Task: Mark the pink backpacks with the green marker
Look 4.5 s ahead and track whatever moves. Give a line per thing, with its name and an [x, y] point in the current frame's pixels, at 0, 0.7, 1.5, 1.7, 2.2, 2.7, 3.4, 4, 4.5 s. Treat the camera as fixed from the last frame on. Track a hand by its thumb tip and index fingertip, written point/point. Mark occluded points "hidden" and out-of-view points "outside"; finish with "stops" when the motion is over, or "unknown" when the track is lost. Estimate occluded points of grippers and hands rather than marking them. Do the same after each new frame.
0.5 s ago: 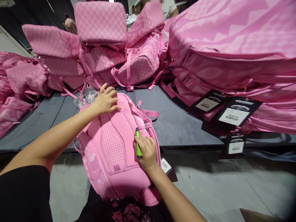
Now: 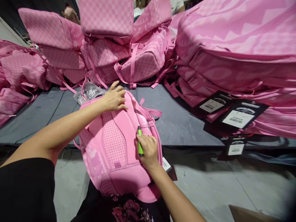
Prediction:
pink backpack: [119, 145] [114, 141] [112, 140] [112, 140] [113, 142] [113, 145] [140, 182] [140, 178] [135, 174]
green marker: [140, 142] [149, 129] [146, 124] [144, 124] [144, 126] [140, 128] [147, 152] [126, 161] [130, 157]
left hand: [129, 110]/[123, 105] [133, 129]/[128, 124] [132, 128]/[128, 125] [132, 128]/[128, 125] [133, 128]/[128, 124] [129, 127]/[128, 120] [119, 146]/[119, 146] [118, 130]/[120, 114] [123, 138]/[128, 113]
right hand: [139, 143]/[136, 136] [140, 130]/[143, 127] [136, 124]/[138, 125] [135, 124]/[137, 125] [135, 126]/[137, 124] [134, 129]/[135, 127] [150, 152]/[134, 146] [119, 157]/[115, 153] [123, 156]/[118, 151]

